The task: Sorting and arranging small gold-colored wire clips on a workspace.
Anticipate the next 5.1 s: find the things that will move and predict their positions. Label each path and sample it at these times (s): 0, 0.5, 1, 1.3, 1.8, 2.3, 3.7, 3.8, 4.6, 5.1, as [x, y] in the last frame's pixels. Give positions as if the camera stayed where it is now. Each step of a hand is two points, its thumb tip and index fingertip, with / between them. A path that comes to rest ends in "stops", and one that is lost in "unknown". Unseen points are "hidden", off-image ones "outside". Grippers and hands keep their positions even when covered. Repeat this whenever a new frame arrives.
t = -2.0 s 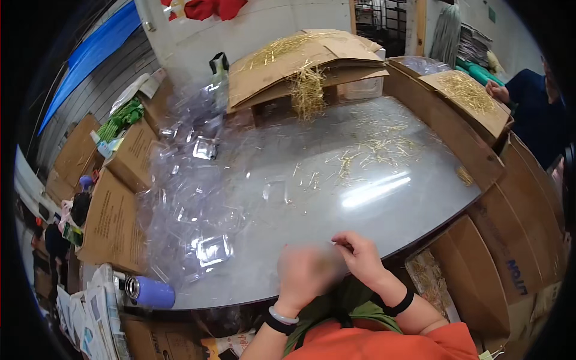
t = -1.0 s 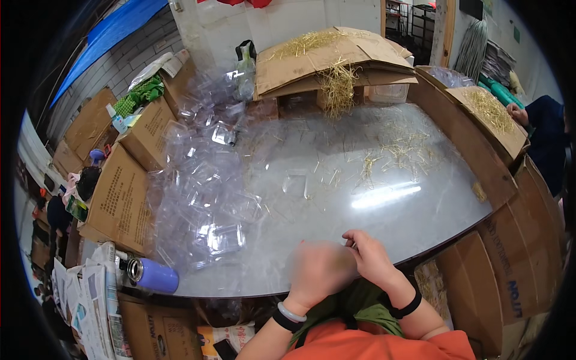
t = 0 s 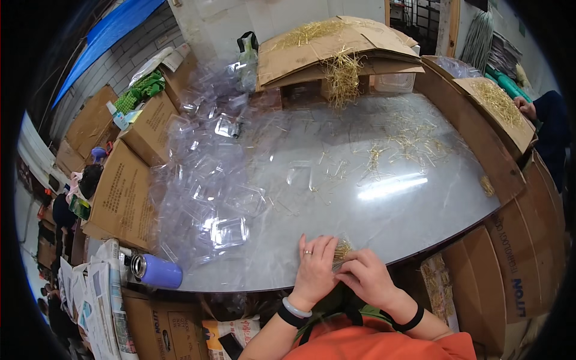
small clear plastic box of gold wire clips: [340, 251] [340, 250] [341, 250] [340, 251] [339, 251] [336, 250] [339, 256] [338, 256] [317, 256] [327, 250]
left hand: [343, 266]/[334, 238] [349, 262]/[335, 238] [349, 263]/[335, 238] [348, 263]/[335, 239] [344, 262]/[333, 239] [342, 263]/[332, 238] [346, 271]/[331, 228] [345, 271]/[329, 227] [326, 270]/[315, 236] [317, 258]/[313, 232]
right hand: [338, 277]/[343, 269] [361, 232]/[363, 234] [359, 237]/[363, 235] [356, 241]/[359, 237] [356, 244]/[355, 239] [355, 248]/[351, 242] [341, 263]/[349, 228] [341, 265]/[349, 229] [330, 253]/[331, 234] [321, 266]/[326, 235]

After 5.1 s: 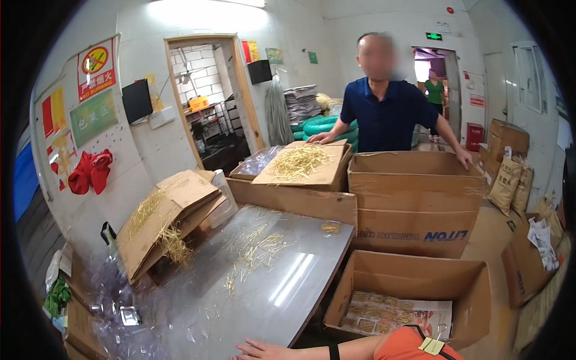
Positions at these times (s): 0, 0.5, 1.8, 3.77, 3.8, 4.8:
small clear plastic box of gold wire clips: outside [252, 356] [266, 336] [274, 342] [273, 342] [262, 342]
left hand: outside/[238, 359] outside/[225, 359] [274, 348]/[252, 336] [283, 352]/[263, 341] [283, 352]/[263, 341] [252, 357]/[230, 347]
right hand: outside/[241, 355] outside/[243, 346] [270, 340]/[262, 322] [266, 332]/[256, 320] [267, 332]/[257, 319] [270, 353]/[257, 333]

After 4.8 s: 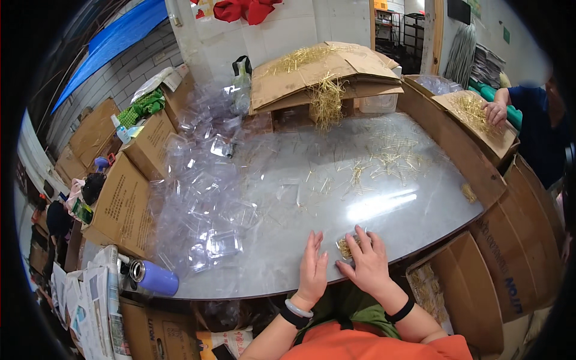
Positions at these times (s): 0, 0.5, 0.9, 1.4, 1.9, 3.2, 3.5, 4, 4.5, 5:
small clear plastic box of gold wire clips: [347, 247] [352, 250] [307, 259] [301, 255] [299, 256] [292, 248] [286, 242] stops
small bunch of loose gold wire clips: [318, 184] [318, 184] [318, 184] hidden hidden [322, 234] [323, 247] [338, 241] [336, 248] [348, 248]
left hand: [326, 255]/[313, 232] [359, 269]/[351, 243] [318, 283]/[305, 257] [312, 279]/[298, 254] [311, 278]/[297, 254] [292, 268]/[285, 245] [311, 283]/[308, 264] [333, 270]/[314, 244] [340, 266]/[322, 237] [347, 264]/[337, 234]
right hand: [342, 263]/[350, 236] [361, 242]/[354, 215] [295, 239]/[285, 220] [324, 199]/[322, 182] [342, 233]/[339, 207] [329, 250]/[327, 226] [328, 261]/[325, 236] [340, 253]/[339, 230] [350, 258]/[342, 245] [356, 260]/[351, 245]

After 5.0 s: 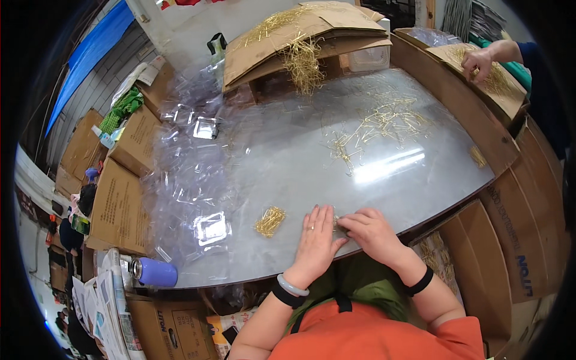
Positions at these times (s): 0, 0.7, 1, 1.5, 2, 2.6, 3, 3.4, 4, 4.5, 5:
small bunch of loose gold wire clips: [338, 224] [336, 232] [328, 233] [334, 230] [330, 233] [330, 230] [329, 228] [335, 228] [318, 238] [321, 233] [329, 232]
left hand: [342, 239]/[328, 208] [338, 245]/[330, 210] [326, 254]/[318, 217] [330, 240]/[326, 218] [325, 241]/[325, 218] [312, 237]/[311, 227] [323, 245]/[315, 217] [328, 243]/[325, 215] [309, 252]/[299, 227] [319, 247]/[311, 221] [322, 246]/[323, 222]
right hand: [350, 236]/[344, 220] [344, 242]/[339, 213] [345, 243]/[333, 218] [347, 238]/[339, 209] [339, 234]/[325, 215] [324, 238]/[316, 218] [356, 222]/[351, 208] [339, 237]/[333, 205] [332, 245]/[322, 225] [333, 241]/[323, 221] [336, 238]/[329, 214]

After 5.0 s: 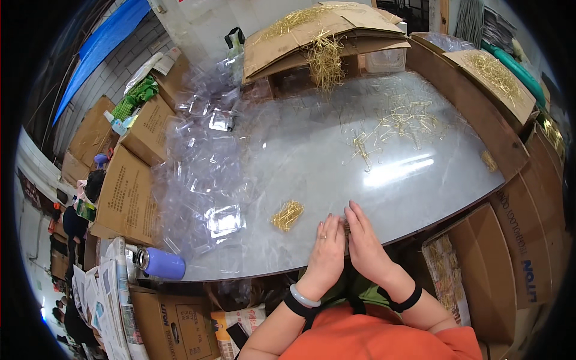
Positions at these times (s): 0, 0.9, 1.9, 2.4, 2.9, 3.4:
small clear plastic box of gold wire clips: [287, 215] [287, 215] [333, 272] [323, 284] [326, 233] [338, 233]
small bunch of loose gold wire clips: [347, 228] [335, 232] [330, 254] hidden hidden hidden
left hand: [338, 243]/[341, 218] [270, 228]/[274, 231] [316, 274]/[321, 277] [312, 285]/[317, 287] [313, 232]/[306, 228] [335, 244]/[328, 221]
right hand: [353, 235]/[348, 210] [352, 234]/[344, 224] [349, 256]/[338, 246] [343, 286]/[333, 279] [337, 231]/[334, 227] [349, 245]/[347, 222]

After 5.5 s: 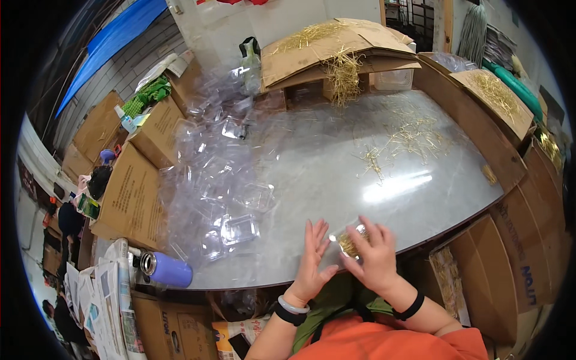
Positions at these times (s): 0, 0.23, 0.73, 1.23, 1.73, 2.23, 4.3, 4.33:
small clear plastic box of gold wire clips: [350, 241] [360, 231] [368, 230] [367, 232] [366, 233] [359, 233] [474, 192] [476, 191]
left hand: [342, 267]/[313, 219] [343, 262]/[320, 222] [365, 245]/[354, 217] [360, 249]/[358, 223] [357, 245]/[356, 223] [356, 246]/[352, 224] [344, 246]/[333, 217] [345, 245]/[334, 217]
right hand: [345, 255]/[350, 228] [354, 243]/[360, 217] [371, 245]/[379, 209] [378, 235]/[377, 220] [370, 248]/[374, 220] [367, 237]/[368, 213] [466, 200]/[475, 188] [469, 199]/[478, 188]

